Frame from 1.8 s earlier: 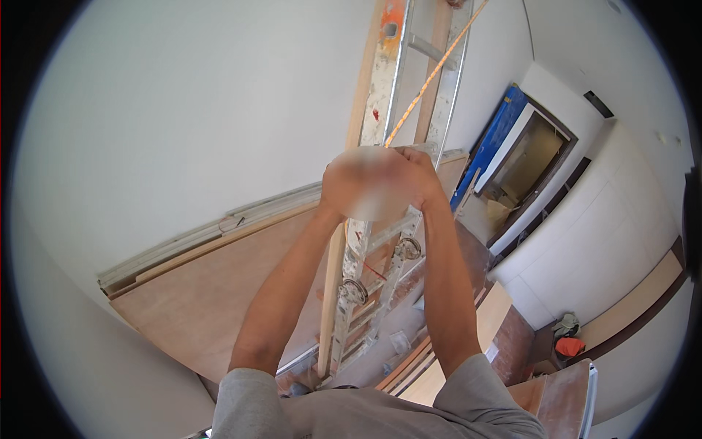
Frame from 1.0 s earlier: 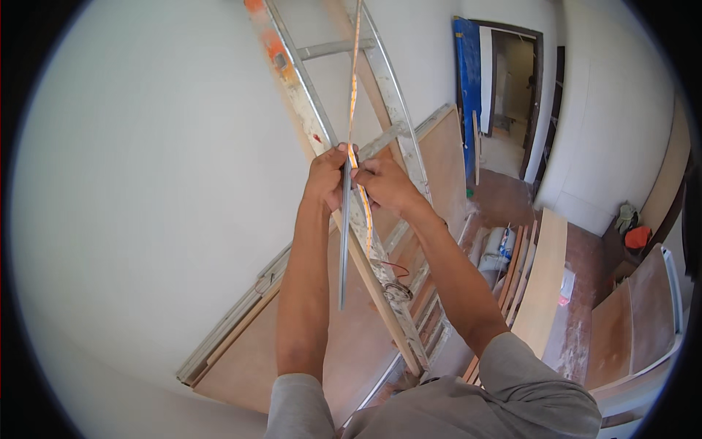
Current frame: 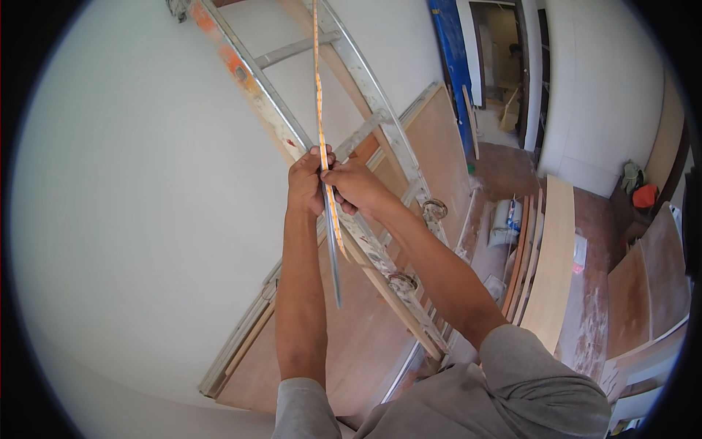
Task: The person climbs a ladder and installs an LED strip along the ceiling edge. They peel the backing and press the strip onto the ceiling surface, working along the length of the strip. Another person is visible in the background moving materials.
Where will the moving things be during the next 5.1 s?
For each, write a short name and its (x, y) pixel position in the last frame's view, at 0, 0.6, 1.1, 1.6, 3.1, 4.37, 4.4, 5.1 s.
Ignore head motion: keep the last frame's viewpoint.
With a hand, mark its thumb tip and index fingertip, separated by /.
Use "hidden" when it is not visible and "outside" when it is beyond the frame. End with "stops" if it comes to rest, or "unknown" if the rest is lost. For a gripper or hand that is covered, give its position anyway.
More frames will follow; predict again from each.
orange LED strip: (321, 137) (324, 130) (325, 127) stops
thin aluminum channel: (324, 181) (329, 176) (328, 177) (328, 169) (326, 156) stops
left hand: (316, 145)/(328, 149) (327, 146)/(336, 148) (329, 151)/(337, 153) (322, 149)/(334, 154) (335, 173)/(338, 183) (334, 170)/(336, 182) (332, 169)/(335, 180) (336, 173)/(337, 182)
right hand: (323, 173)/(329, 188) (340, 156)/(349, 174) (327, 140)/(329, 145) (324, 135)/(327, 140) (330, 150)/(329, 154) stops

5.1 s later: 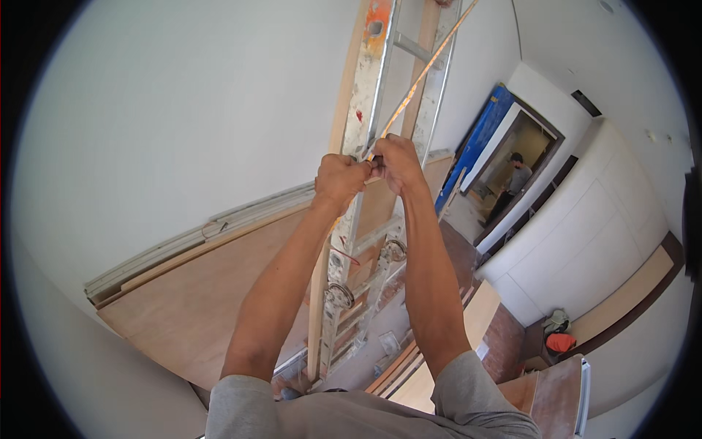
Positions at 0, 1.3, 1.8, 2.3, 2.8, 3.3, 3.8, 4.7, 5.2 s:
orange LED strip: (391, 122) (389, 122) (385, 130) (387, 131) (389, 129) (387, 134) (389, 134) (387, 141) (390, 135)
thin aluminum channel: (373, 150) (371, 152) (369, 155) (370, 156) (374, 155) (371, 157) (372, 159) (372, 165) (373, 165)
left hand: (367, 169)/(361, 176) (365, 166)/(361, 176) (365, 170)/(360, 179) (365, 172)/(360, 182) (365, 173)/(360, 183) (365, 173)/(362, 185) (364, 176)/(359, 185) (362, 182)/(359, 192) (362, 183)/(359, 193)
right hand: (375, 145)/(373, 148) (375, 146)/(373, 149) (376, 154)/(372, 156) (374, 155)/(372, 157) (376, 153)/(372, 158) (378, 157)/(373, 159) (374, 159)/(373, 159) (379, 162)/(375, 164) (372, 163)/(370, 165)

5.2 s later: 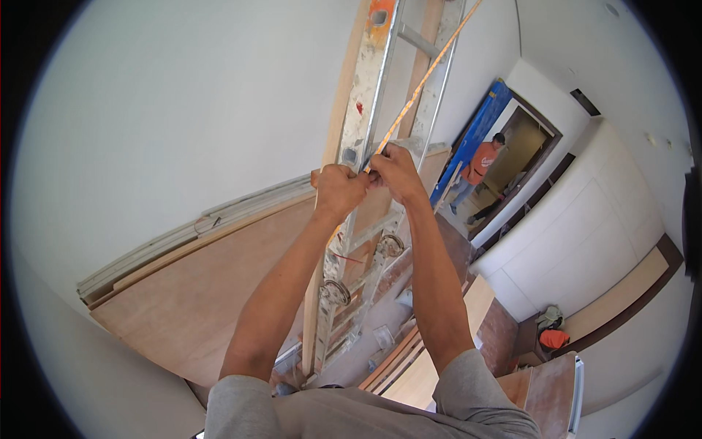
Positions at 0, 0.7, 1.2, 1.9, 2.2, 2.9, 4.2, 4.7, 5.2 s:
orange LED strip: (392, 130) (384, 137) (376, 148) (372, 149) (374, 136) (399, 96) (370, 161) (369, 159) (379, 150)
thin aluminum channel: (373, 159) (369, 163) (362, 171) (356, 177) (357, 167) (362, 143) (347, 196) (346, 198) (351, 189)
left hand: (361, 178)/(358, 188) (363, 180)/(356, 191) (353, 187)/(351, 201) (347, 196)/(346, 208) (336, 197)/(338, 204) (325, 197)/(324, 214) (330, 217)/(329, 235) (323, 229)/(325, 240) (362, 163)/(365, 171)
right hand: (373, 158)/(369, 159) (368, 168)/(366, 169) (365, 171)/(363, 172) (361, 167)/(360, 175) (344, 186)/(341, 185) (342, 180)/(346, 178) (340, 213)/(336, 210) (334, 214)/(334, 213) (341, 217)/(331, 211)

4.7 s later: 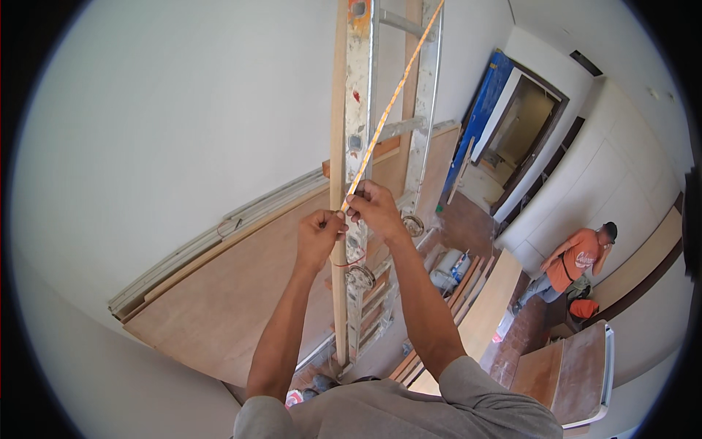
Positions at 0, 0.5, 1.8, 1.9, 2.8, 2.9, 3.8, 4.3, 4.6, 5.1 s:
orange LED strip: (373, 143) (379, 132) (382, 135) (410, 116) (384, 111) (386, 108) (387, 103) (388, 98) stops
thin aluminum channel: (356, 181) (359, 172) (366, 150) (367, 136) (374, 135) (375, 134) (373, 133) (376, 127) stops
left hand: (339, 213)/(343, 223) (365, 147)/(370, 154) (367, 136)/(371, 148) (363, 137)/(368, 149) (373, 142)/(375, 146) (372, 139)/(374, 145) (370, 140)/(374, 149) (373, 127)/(376, 143) stops
right hand: (348, 197)/(347, 197) (353, 198)/(343, 194) (417, 182)/(414, 196) (435, 186)/(430, 201) (379, 180)/(383, 203) (399, 126)/(392, 145) (378, 112)/(372, 120) (388, 107)/(377, 118) (382, 104)/(375, 113) (380, 106)/(373, 115)

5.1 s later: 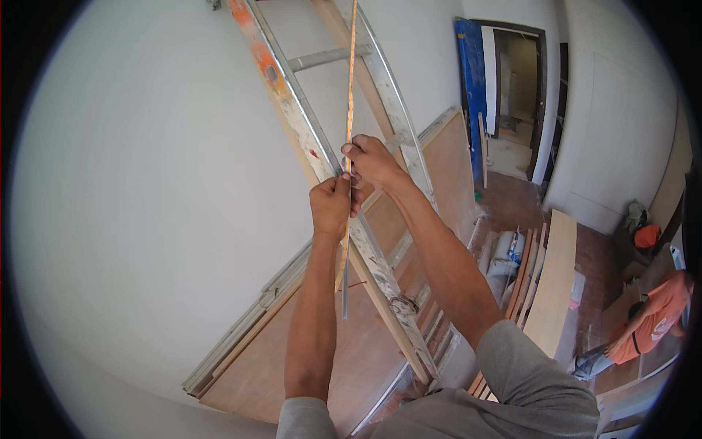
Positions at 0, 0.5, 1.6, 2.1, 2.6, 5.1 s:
orange LED strip: (350, 132) (348, 136) (347, 156) (347, 155) (345, 156) (359, 164)
thin aluminum channel: (350, 167) (349, 167) (346, 182) (348, 182) (348, 183) (357, 194)
left hand: (347, 172)/(358, 183) (349, 171)/(359, 183) (345, 171)/(356, 186) (345, 170)/(356, 184) (345, 179)/(354, 185) (360, 237)/(355, 232)
right hand: (345, 146)/(345, 156) (349, 153)/(347, 160) (346, 153)/(345, 160) (347, 150)/(347, 160) (341, 142)/(343, 152) (360, 197)/(357, 199)

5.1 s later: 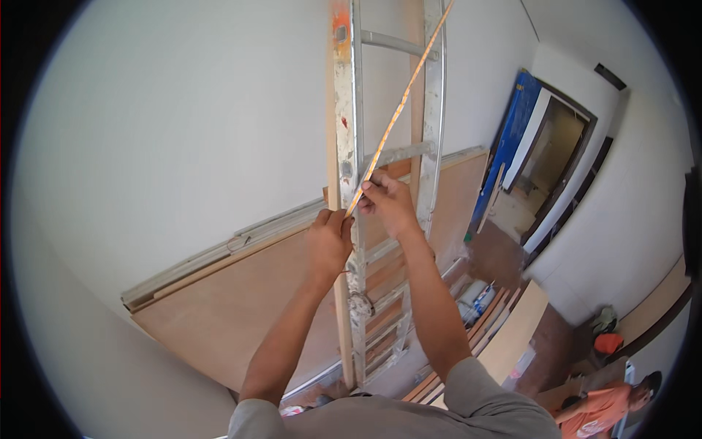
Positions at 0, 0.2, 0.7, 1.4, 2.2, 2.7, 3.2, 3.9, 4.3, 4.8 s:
orange LED strip: (378, 151) (361, 162) (367, 161) (388, 144) (390, 150) (385, 153) (389, 152) (382, 156) (382, 147) (382, 147)
thin aluminum channel: (365, 178) (347, 191) (348, 195) (375, 168) (377, 173) (376, 174) (377, 174) (373, 176) stops
left hand: (351, 218)/(348, 212) (337, 223)/(330, 222) (346, 219)/(341, 227) (386, 123)/(399, 132) (397, 126)/(403, 132) (392, 126)/(402, 132) (399, 132)/(403, 134) (392, 150)/(392, 140) (384, 155)/(387, 148) (379, 165)/(381, 163)
right hand: (367, 182)/(362, 183) (359, 188)/(355, 186) (356, 185)/(348, 184) (374, 189)/(360, 194) (383, 177)/(374, 190) (374, 176)/(372, 197) (376, 181)/(367, 186) (373, 179)/(364, 186) (371, 179)/(360, 184) (375, 181)/(365, 185)

